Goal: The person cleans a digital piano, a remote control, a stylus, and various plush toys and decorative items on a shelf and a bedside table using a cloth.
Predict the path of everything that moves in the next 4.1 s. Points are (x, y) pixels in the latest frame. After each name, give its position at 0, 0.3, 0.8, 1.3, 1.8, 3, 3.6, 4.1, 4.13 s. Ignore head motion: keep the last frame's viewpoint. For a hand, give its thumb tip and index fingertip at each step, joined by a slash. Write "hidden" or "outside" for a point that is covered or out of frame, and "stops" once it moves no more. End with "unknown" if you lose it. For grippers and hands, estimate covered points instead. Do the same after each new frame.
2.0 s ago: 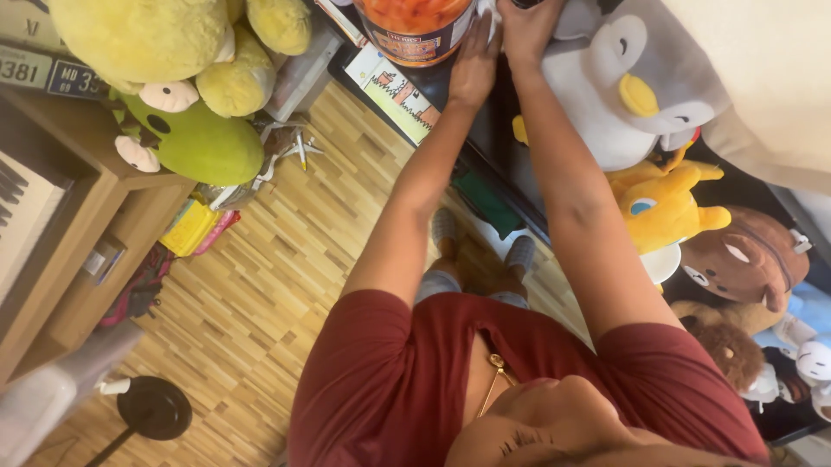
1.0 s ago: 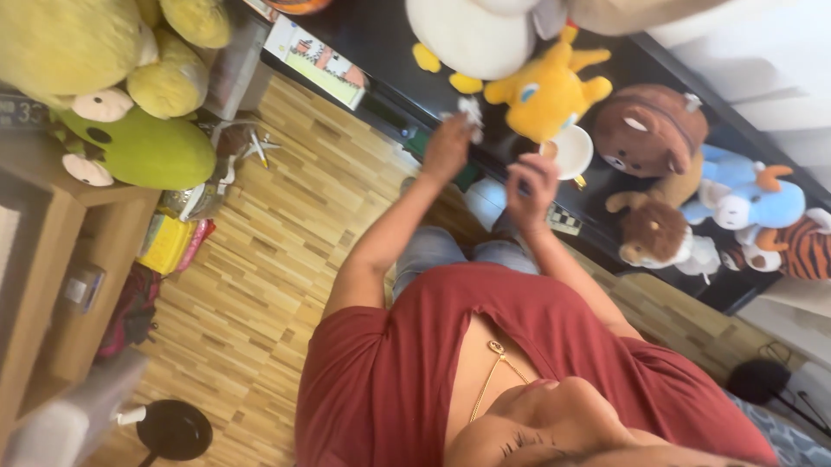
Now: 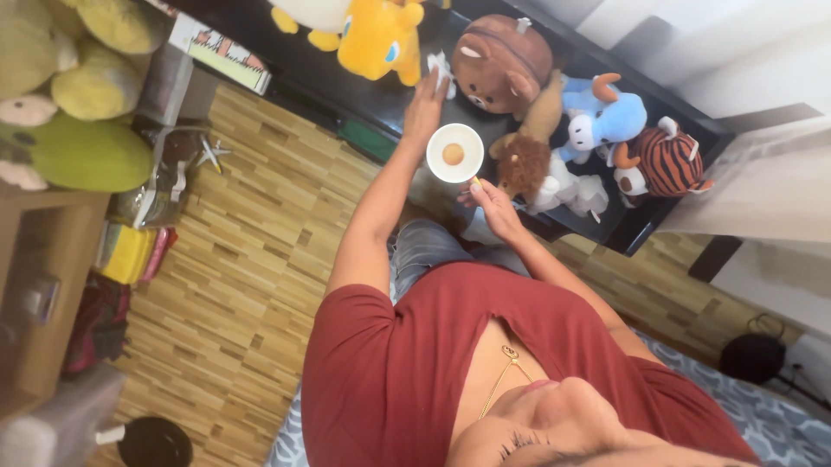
crumpled white cloth: (440, 70) (447, 101) (420, 100) (394, 99) (417, 133) (578, 219) (700, 158) (588, 213) (587, 210)
red mug with white interior and gold handle: (454, 153) (464, 141) (450, 98) (441, 106) (445, 105) hidden hidden hidden hidden
left hand: (441, 98)/(446, 73) (438, 125)/(441, 102) (472, 166)/(483, 153) (397, 118)/(398, 106) (415, 155)/(420, 139) (576, 233)/(582, 225) (697, 186)/(700, 173) (593, 220)/(591, 213) (592, 217)/(589, 210)
right hand: (475, 187)/(462, 189) (481, 179)/(465, 175) (473, 136)/(459, 135) (456, 137)/(445, 136) (461, 138)/(463, 135) (716, 165)/(710, 141) (727, 129)/(722, 112) (647, 198)/(656, 182) (641, 195)/(653, 179)

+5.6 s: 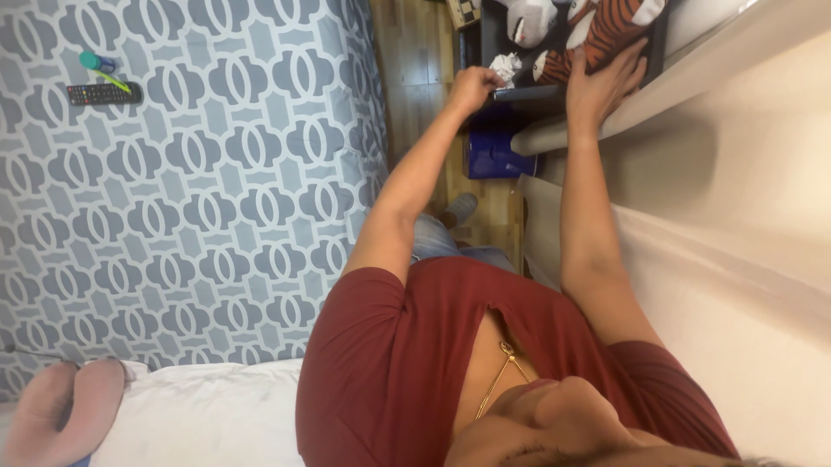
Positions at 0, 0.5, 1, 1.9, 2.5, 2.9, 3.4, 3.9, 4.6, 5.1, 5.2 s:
crumpled white cloth: (504, 69) (475, 90) (489, 94) (450, 109) (471, 47) (497, 67) (527, 65) (497, 56) (444, 57) (441, 28) (445, 19)
small wooden chessboard box: (465, 10) (465, 10) (465, 10) (465, 10) (465, 10) (465, 10) (465, 10) (465, 10) (465, 10) outside outside
left hand: (494, 87)/(501, 80) (480, 97)/(483, 85) (489, 96)/(490, 87) (442, 107)/(452, 100) (414, 87)/(419, 73) (405, 109)/(412, 100) (425, 98)/(433, 90) (435, 98)/(443, 90) (429, 47)/(433, 43) (434, 29)/(434, 17) (440, 20)/(437, 10)
right hand: (577, 53)/(646, 41) (563, 68)/(626, 55) (556, 73)/(615, 57) (449, 113)/(455, 90) (464, 53)/(481, 34) (495, 55)/(505, 60) (530, 42)/(542, 53) (493, 64)/(508, 56) (450, 59)/(448, 48) (476, 19)/(496, 25) (486, 16)/(496, 30)

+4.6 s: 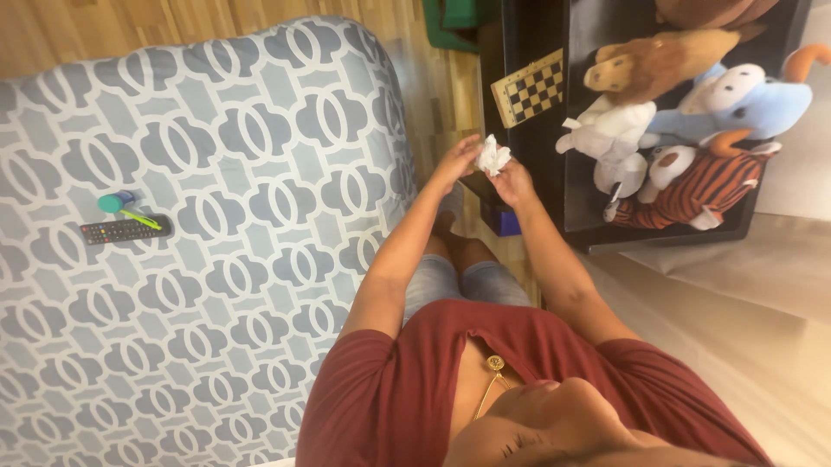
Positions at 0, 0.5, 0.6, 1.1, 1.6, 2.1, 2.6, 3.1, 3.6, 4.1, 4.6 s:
crumpled white cloth: (492, 156) (481, 118) (482, 104) (528, 122) (516, 93) (507, 45) (524, 70) (511, 32) outside outside outside
small wooden chessboard box: (528, 88) (529, 88) (531, 91) (545, 123) (539, 118) stops
left hand: (478, 149)/(477, 138) (474, 120)/(473, 106) (477, 107)/(473, 94) (517, 126)/(527, 117) (512, 81)/(514, 70) (498, 52)/(503, 36) (443, 19)/(447, 12) outside outside outside outside
right hand: (500, 161)/(494, 144) (519, 110)/(536, 112) (526, 104)/(533, 111) (551, 133)/(540, 135) (533, 121)/(547, 121) (503, 48)/(511, 42) (506, 50)/(520, 47) (502, 33)/(515, 20) outside outside outside

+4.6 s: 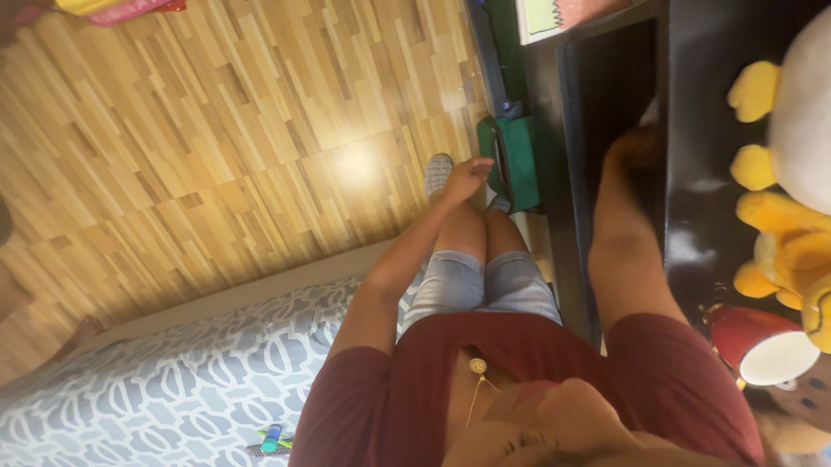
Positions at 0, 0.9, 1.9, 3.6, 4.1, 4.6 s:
crumpled white cloth: (651, 114) (580, 121) hidden (675, 89) outside outside
left hand: (484, 171)/(492, 161) (501, 161)/(502, 127) (447, 165)/(433, 131) (421, 97)/(425, 73) outside outside
right hand: (645, 120)/(659, 101) (578, 133)/(579, 116) (613, 44)/(625, 22) (650, 110)/(675, 71) outside outside

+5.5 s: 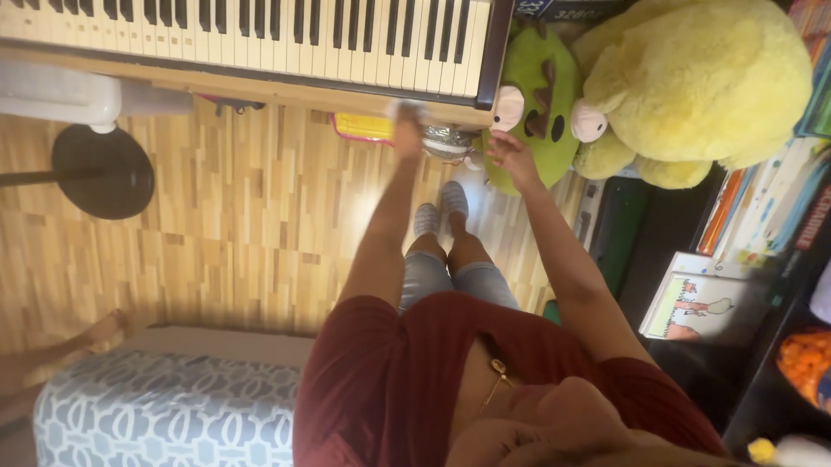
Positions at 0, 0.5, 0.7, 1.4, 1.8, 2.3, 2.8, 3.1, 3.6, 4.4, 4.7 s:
crumpled white cloth: (406, 112) (412, 138) (367, 154) (228, 217) (205, 206) (158, 132) (69, 38) outside outside (470, 356) (574, 386)
left hand: (423, 121)/(421, 105) (416, 147)/(415, 136) (375, 158)/(369, 147) (251, 212)/(230, 205) (228, 203)/(209, 195) (192, 140)/(173, 130) (111, 54)/(92, 36) outside outside (458, 341)/(476, 350) (557, 361)/(569, 366)
right hand: (496, 146)/(494, 135) (437, 129)/(436, 118) (392, 135)/(387, 123) (302, 156)/(275, 142) (280, 160)/(261, 143) (260, 115)/(244, 106) (201, 71)/(187, 61) (177, 43)/(169, 26) (281, 62)/(280, 40) (473, 340)/(481, 331) (522, 392)/(527, 385)

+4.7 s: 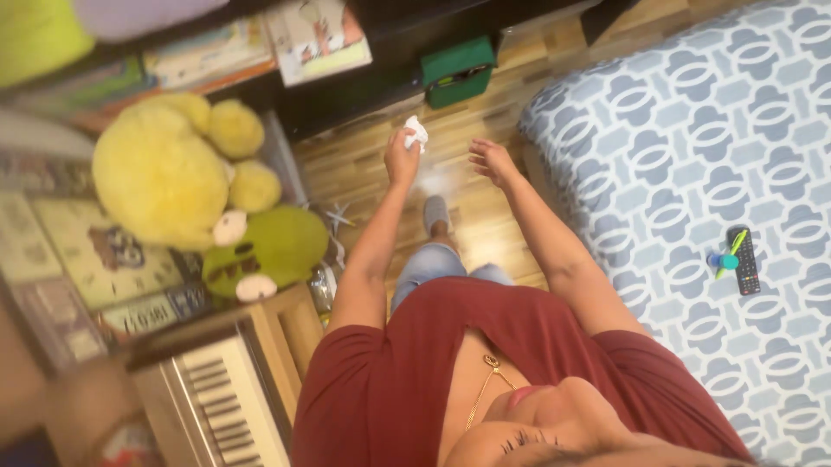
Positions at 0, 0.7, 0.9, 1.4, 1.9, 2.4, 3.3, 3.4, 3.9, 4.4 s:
crumpled white cloth: (415, 132) outside outside outside outside outside outside stops
small blue bottle with teal cap: (723, 262) (723, 262) (723, 262) (723, 262) (723, 262) (723, 262) (723, 262) (723, 262) (723, 262) (705, 256)
left hand: (417, 144)/(413, 133) outside outside outside outside outside outside (463, 20)/outside (582, 158)/(610, 136) (701, 234)/(740, 243)
right hand: (473, 147)/(470, 140) outside outside outside outside outside (548, 70)/(555, 37) (562, 116)/(572, 82) (661, 243)/(691, 241) (691, 253)/(723, 260)

